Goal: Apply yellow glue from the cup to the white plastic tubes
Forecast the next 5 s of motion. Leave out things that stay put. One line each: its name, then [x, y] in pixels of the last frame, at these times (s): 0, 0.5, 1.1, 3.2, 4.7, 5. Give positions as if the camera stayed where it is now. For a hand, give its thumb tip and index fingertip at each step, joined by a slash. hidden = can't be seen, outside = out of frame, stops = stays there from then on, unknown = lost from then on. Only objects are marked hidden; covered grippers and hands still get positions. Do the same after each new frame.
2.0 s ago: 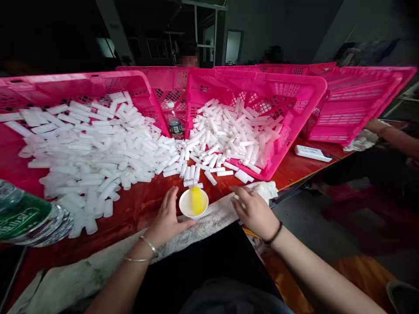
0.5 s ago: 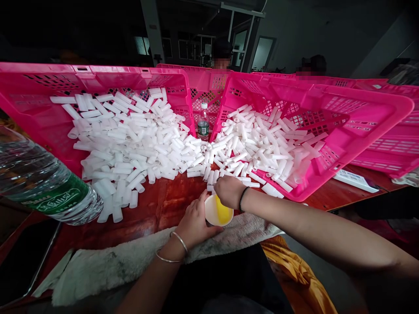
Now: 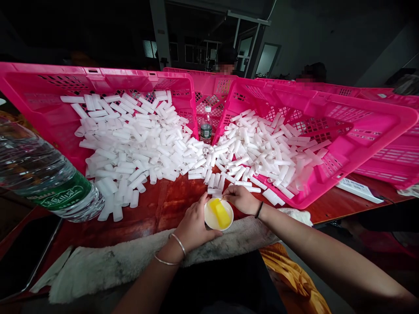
left hand: [220, 235]/[208, 192] [220, 235]/[207, 192] [220, 235]/[210, 193] [156, 176]/[154, 169] [217, 236]/[211, 209] [218, 236]/[212, 210]
right hand: [224, 196]/[223, 199] [223, 194]/[221, 197] [244, 216]/[237, 219] unknown

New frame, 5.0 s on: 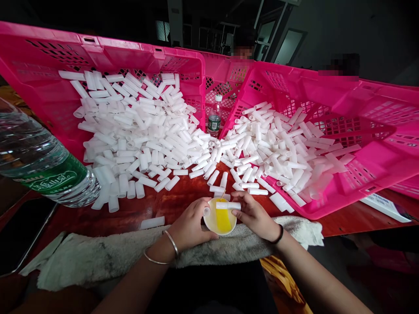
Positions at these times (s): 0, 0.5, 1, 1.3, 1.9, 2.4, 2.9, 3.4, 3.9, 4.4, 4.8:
translucent white tube cap: [206, 211] [206, 210] [206, 211] [205, 210] [218, 210] [241, 245] [297, 303] hidden hidden hidden hidden
white plastic tube: [228, 206] [228, 206] [230, 206] [232, 205] [247, 212] [260, 247] hidden hidden hidden hidden hidden
translucent white tube cap: [153, 222] [153, 222] [153, 222] [153, 222] [153, 222] [153, 222] [156, 221] [166, 209] [207, 206] [205, 211] [206, 211]
white plastic tube: hidden hidden hidden hidden hidden [270, 195] [270, 195] [254, 194] [229, 206] stops
left hand: [216, 239]/[212, 210] [215, 238]/[212, 209] [216, 237]/[212, 207] [215, 236]/[212, 208] [218, 216]/[223, 204] [255, 249]/[254, 264] [158, 219]/[159, 210] [170, 213]/[173, 207] [219, 243]/[211, 201] [217, 239]/[212, 204] [216, 238]/[212, 201]
right hand: [234, 208]/[230, 202] [235, 205]/[231, 201] [237, 205]/[235, 203] [238, 209]/[237, 200] [255, 217]/[250, 208] [256, 229]/[264, 250] [280, 236]/[276, 244] [251, 195]/[250, 194] [235, 210]/[227, 206] stops

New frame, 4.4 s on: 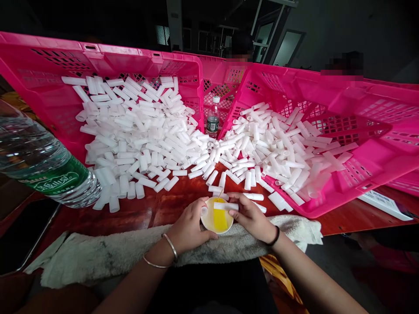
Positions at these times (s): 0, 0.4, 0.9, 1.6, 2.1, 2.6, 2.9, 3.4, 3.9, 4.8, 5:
translucent white tube cap: [204, 210] [204, 210] [204, 208] [200, 203] [218, 213] [247, 251] outside hidden hidden hidden hidden
white plastic tube: [226, 206] [226, 208] [227, 208] [234, 205] [241, 214] [268, 255] outside hidden hidden hidden hidden
translucent white tube cap: hidden hidden hidden [172, 183] [172, 183] [172, 183] [173, 183] [167, 198] [179, 198] [184, 195] [199, 200]
white plastic tube: hidden hidden hidden hidden hidden hidden hidden hidden hidden [241, 181] [244, 215]
left hand: [215, 237]/[211, 203] [215, 236]/[210, 201] [214, 235]/[210, 202] [203, 211]/[206, 203] [215, 219]/[220, 208] [255, 255]/[251, 271] [185, 188]/[183, 180] [170, 202]/[170, 198] [183, 200]/[185, 201] [180, 205]/[193, 195] [192, 207]/[207, 200]
right hand: [230, 209]/[225, 202] [231, 210]/[226, 203] [231, 209]/[229, 206] [239, 209]/[237, 203] [236, 216]/[233, 210] [250, 220]/[260, 247] [297, 264]/[300, 268] [254, 193]/[250, 191] [268, 212]/[257, 213] [246, 182]/[240, 178] [256, 193]/[247, 187]

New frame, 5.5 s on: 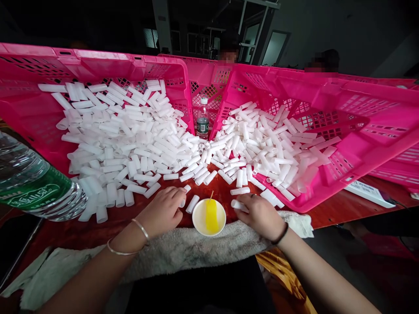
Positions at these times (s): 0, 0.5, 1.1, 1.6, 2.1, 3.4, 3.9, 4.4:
translucent white tube cap: [183, 201] [198, 214] [198, 214] [196, 214] [195, 214] [229, 255] [286, 301] hidden
white plastic tube: [239, 206] [216, 211] [221, 213] [219, 213] [220, 212] [237, 250] hidden hidden
translucent white tube cap: [192, 204] [192, 204] [192, 204] [192, 204] [192, 204] [192, 204] [187, 206] [172, 213]
white plastic tube: [240, 191] [240, 191] [240, 191] [240, 191] [240, 191] [240, 191] [240, 191] [226, 204]
left hand: [176, 210]/[188, 203] [210, 242]/[203, 209] [210, 240]/[202, 205] [210, 238]/[203, 210] [209, 238]/[203, 210] [235, 267]/[235, 271] [183, 202]/[187, 200] [173, 218]/[176, 212]
right hand: [239, 210]/[237, 208] [223, 214]/[216, 211] [226, 216]/[221, 206] [227, 217]/[220, 209] [227, 216]/[222, 212] [235, 240]/[239, 255] [267, 214]/[262, 216] [234, 210]/[226, 199]

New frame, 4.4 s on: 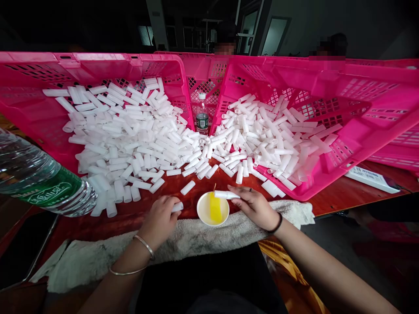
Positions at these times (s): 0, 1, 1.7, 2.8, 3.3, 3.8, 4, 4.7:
translucent white tube cap: [177, 207] [202, 206] [202, 205] [222, 230] [225, 237] [292, 285] hidden hidden
white plastic tube: [227, 194] [221, 209] [221, 209] [232, 222] [246, 226] hidden hidden hidden
translucent white tube cap: [188, 188] [188, 188] [188, 188] [188, 188] [188, 188] [191, 183] [185, 193] [202, 206]
white plastic tube: hidden hidden hidden hidden hidden hidden [262, 182] [220, 205]
left hand: [177, 211]/[180, 205] [214, 231]/[206, 201] [213, 231]/[206, 201] [225, 224]/[230, 240] [240, 229]/[252, 250] [192, 187]/[191, 183] [187, 197]/[188, 192] [215, 233]/[207, 204]
right hand: [235, 200]/[227, 191] [228, 208]/[224, 205] [228, 212]/[222, 205] [231, 205]/[236, 219] [241, 202]/[243, 218] [282, 192]/[278, 195] [264, 180]/[266, 184] [229, 210]/[218, 201]

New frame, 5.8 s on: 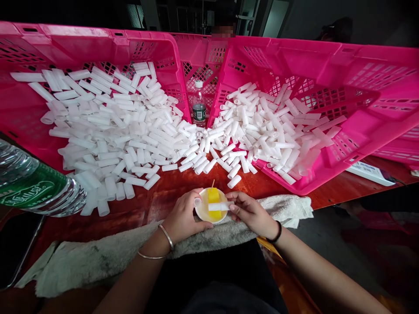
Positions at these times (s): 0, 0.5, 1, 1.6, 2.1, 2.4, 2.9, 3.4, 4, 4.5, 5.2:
translucent white tube cap: [198, 201] [197, 202] [202, 207] [240, 251] hidden hidden hidden hidden hidden hidden hidden
white plastic tube: [221, 207] [221, 206] [222, 205] [255, 241] hidden hidden hidden hidden hidden hidden hidden
translucent white tube cap: [152, 181] [152, 181] [152, 181] [152, 181] [162, 186] [169, 195] [186, 204] [198, 203] [198, 204] [197, 203] [203, 209]
white plastic tube: hidden hidden [234, 173] [234, 173] [233, 175] [237, 190] [218, 210] [215, 210] [217, 212] [217, 214] [228, 215]
left hand: [211, 226]/[204, 198] [212, 227]/[204, 198] [200, 211]/[205, 199] [230, 242]/[229, 213] [163, 189]/[162, 185] [174, 197]/[174, 191] [192, 211]/[191, 199] [210, 225]/[203, 196] [210, 225]/[203, 194] [208, 226]/[201, 200] [200, 214]/[204, 201]
right hand: [229, 207]/[225, 200] [229, 210]/[224, 204] [226, 212]/[224, 203] [258, 226]/[267, 246] [234, 174]/[230, 176] [240, 193]/[238, 188] [230, 212]/[223, 203] [229, 212]/[223, 207] [232, 214]/[227, 214] [235, 219]/[225, 219] [238, 212]/[231, 205]

